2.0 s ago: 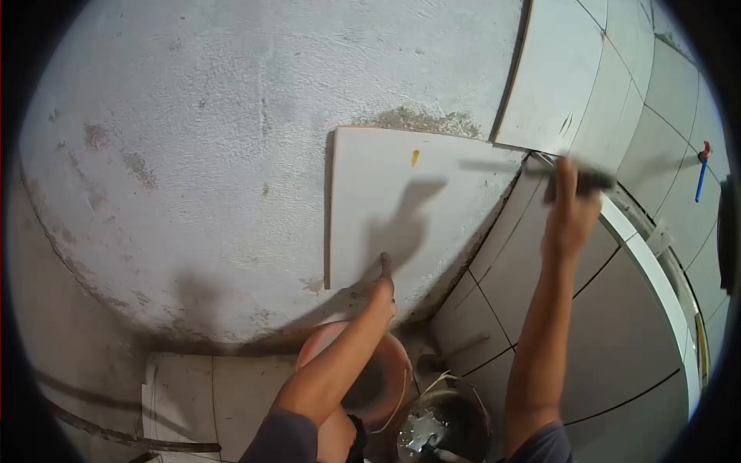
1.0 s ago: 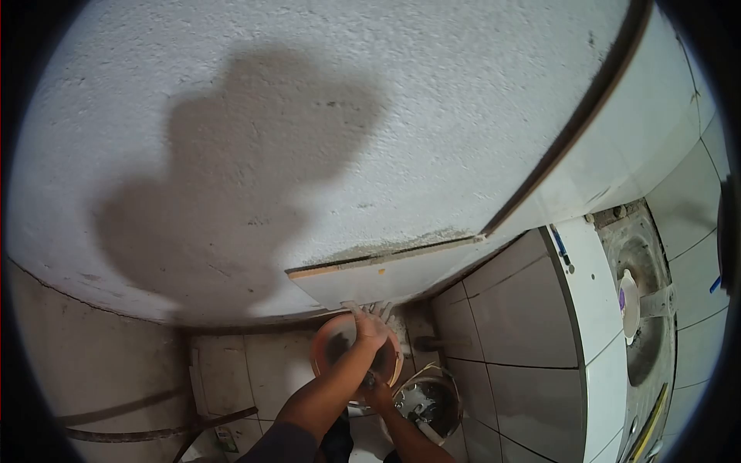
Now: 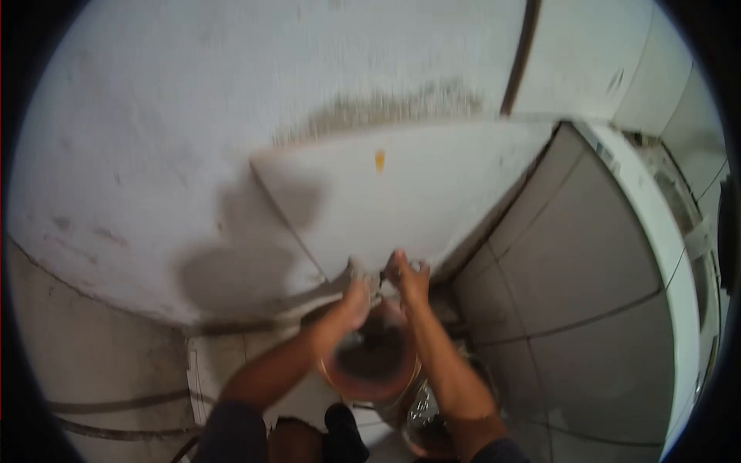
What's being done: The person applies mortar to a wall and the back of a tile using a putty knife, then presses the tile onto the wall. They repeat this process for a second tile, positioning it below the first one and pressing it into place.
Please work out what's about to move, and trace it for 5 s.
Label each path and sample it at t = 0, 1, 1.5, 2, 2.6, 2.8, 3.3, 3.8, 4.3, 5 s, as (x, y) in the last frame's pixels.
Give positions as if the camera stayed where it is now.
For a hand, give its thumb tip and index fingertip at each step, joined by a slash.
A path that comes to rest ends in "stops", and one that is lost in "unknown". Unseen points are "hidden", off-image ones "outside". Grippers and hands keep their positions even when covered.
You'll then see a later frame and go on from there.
white ceramic tile with an orange mark: (376, 203) (383, 204) (383, 195) (380, 193) (381, 192) (381, 191) (381, 191) (382, 190) (374, 186) (392, 186)
left hand: (351, 258)/(377, 269) (302, 222)/(261, 155) (300, 242)/(295, 170) (300, 238)/(299, 165) (303, 240)/(298, 166) (301, 240)/(297, 166) (301, 239)/(300, 164) (298, 237)/(294, 164) (376, 287)/(372, 287) (371, 260)/(373, 264)

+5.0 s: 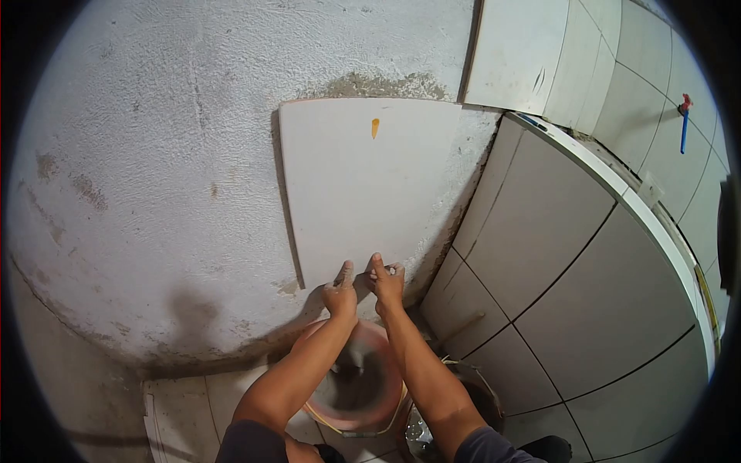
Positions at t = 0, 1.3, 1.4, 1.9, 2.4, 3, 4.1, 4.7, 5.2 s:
white ceramic tile with an orange mark: (365, 191) (364, 191) (366, 189) (366, 192) (364, 185) (362, 187) (351, 206) (357, 196) (361, 188)
putty knife with a dark handle: (349, 362) (349, 362) (349, 362) (349, 362) (349, 362) (349, 362) (349, 362) (374, 367) (411, 334)
right hand: (374, 255)/(386, 264) (390, 307)/(396, 302) (388, 323)/(393, 319) (312, 360)/(313, 346) (350, 361)/(362, 358) (346, 366)/(354, 362) (419, 404)/(421, 393) (389, 364)/(390, 355) (421, 331)/(425, 330)

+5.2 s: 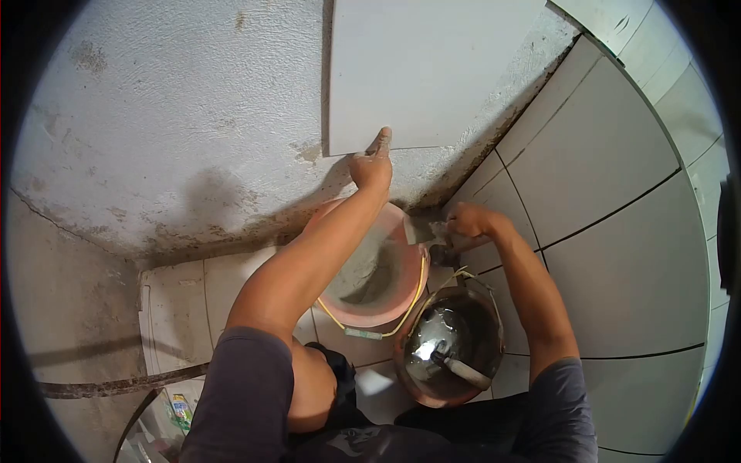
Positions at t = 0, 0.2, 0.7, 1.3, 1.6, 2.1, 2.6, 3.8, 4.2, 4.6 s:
white ceramic tile with an orange mark: (415, 56) (414, 54) (399, 72) (394, 72) (396, 77) (396, 83) (396, 85) (420, 57) stops
putty knife with a dark handle: (438, 230) (432, 231) (488, 296) (468, 334) (465, 343) (446, 347) hidden (485, 303) (591, 65) outside
right hand: (448, 230)/(452, 231) (454, 241)/(450, 227) (501, 306)/(502, 297) (470, 342)/(480, 345) (475, 352)/(483, 347) (456, 356)/(457, 356) (446, 361)/(447, 361) (494, 320)/(489, 308) (607, 113)/(579, 95) (447, 20)/outside

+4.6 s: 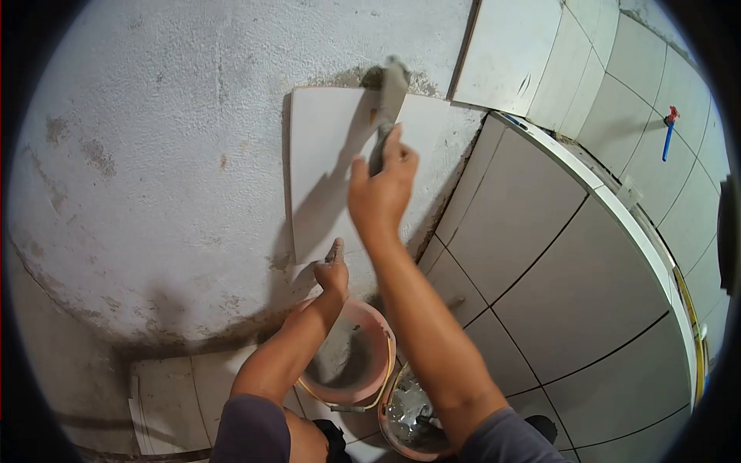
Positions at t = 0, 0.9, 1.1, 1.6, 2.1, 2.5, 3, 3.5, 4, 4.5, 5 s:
white ceramic tile with an orange mark: (362, 174) (365, 172) (362, 172) (363, 174) (363, 175) (364, 173) (342, 181) (341, 182) (346, 184) (362, 172) (362, 173)
putty knife with a dark handle: (386, 122) (447, 239) (410, 315) (420, 116) (416, 93) (483, 252) (441, 388) (424, 402) (429, 408) (458, 355) (434, 93)
right hand: (367, 158)/(402, 127) (469, 264)/(458, 241) (426, 324)/(420, 311) (435, 151)/(438, 118) (458, 97)/(454, 99) (505, 267)/(503, 249) (452, 391)/(453, 385) (433, 405)/(439, 399) (433, 410)/(442, 399) (464, 372)/(464, 354) (435, 135)/(449, 109)

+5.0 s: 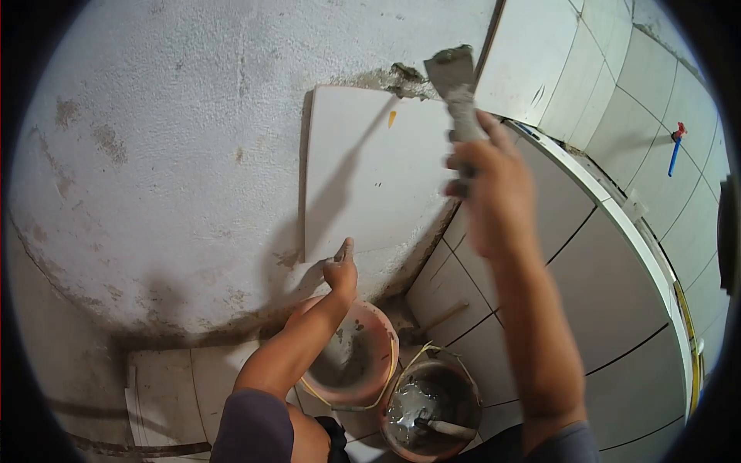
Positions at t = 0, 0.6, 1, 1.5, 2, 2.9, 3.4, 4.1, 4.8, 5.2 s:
white ceramic tile with an orange mark: (375, 175) (377, 175) (379, 177) (379, 175) (378, 175) (377, 174) (351, 181) (345, 182) (335, 193) (345, 223)
putty knife with a dark handle: (460, 102) (382, 140) (424, 85) (393, 100) (430, 70) (507, 202) (452, 394) (427, 411) (438, 408) (466, 385)
left hand: (350, 237)/(347, 249) (350, 241)/(346, 259) (350, 241)/(345, 259) (350, 240)/(344, 257) (350, 241)/(344, 257) (349, 237)/(342, 251) (353, 236)/(342, 257) (343, 236)/(337, 256) (319, 234)/(333, 255) (323, 235)/(347, 254)
right hand: (461, 143)/(472, 118) (396, 200)/(400, 144) (454, 129)/(450, 90) (429, 121)/(426, 99) (466, 95)/(461, 74) (548, 219)/(533, 200) (459, 398)/(463, 393) (438, 419)/(429, 415) (440, 419)/(436, 413) (477, 390)/(473, 385)

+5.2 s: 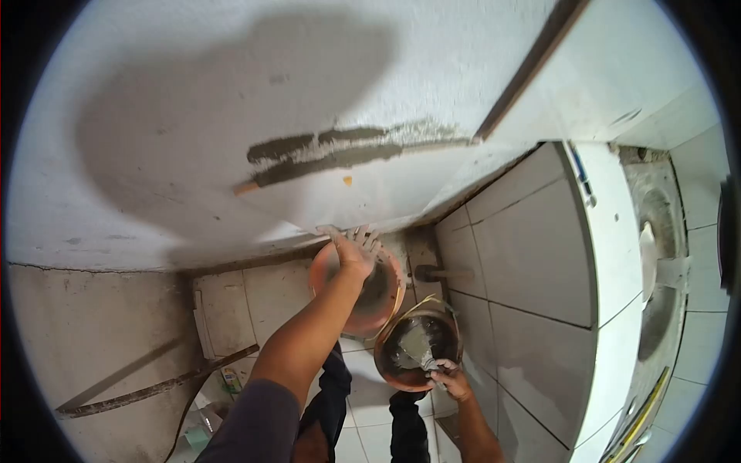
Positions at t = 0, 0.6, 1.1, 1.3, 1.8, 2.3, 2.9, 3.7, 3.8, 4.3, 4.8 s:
white ceramic tile with an orange mark: (351, 199) (361, 208) (359, 213) (362, 213) (361, 210) (363, 212) (369, 210) (368, 211) (370, 211) (362, 208) (364, 206)
putty knife with a dark handle: (428, 363) (449, 241) (415, 243) (430, 247) (448, 239) (466, 281) (462, 243) (374, 284) (436, 277) (428, 221) (503, 264)
right hand: (433, 373)/(435, 365) (432, 284)/(454, 261) (393, 279)/(420, 266) (417, 294)/(446, 265) (436, 254)/(438, 240) (460, 299)/(459, 286) (440, 287)/(458, 260) (356, 347)/(359, 306) (407, 323)/(414, 285) (405, 249)/(439, 220) (476, 314)/(507, 266)

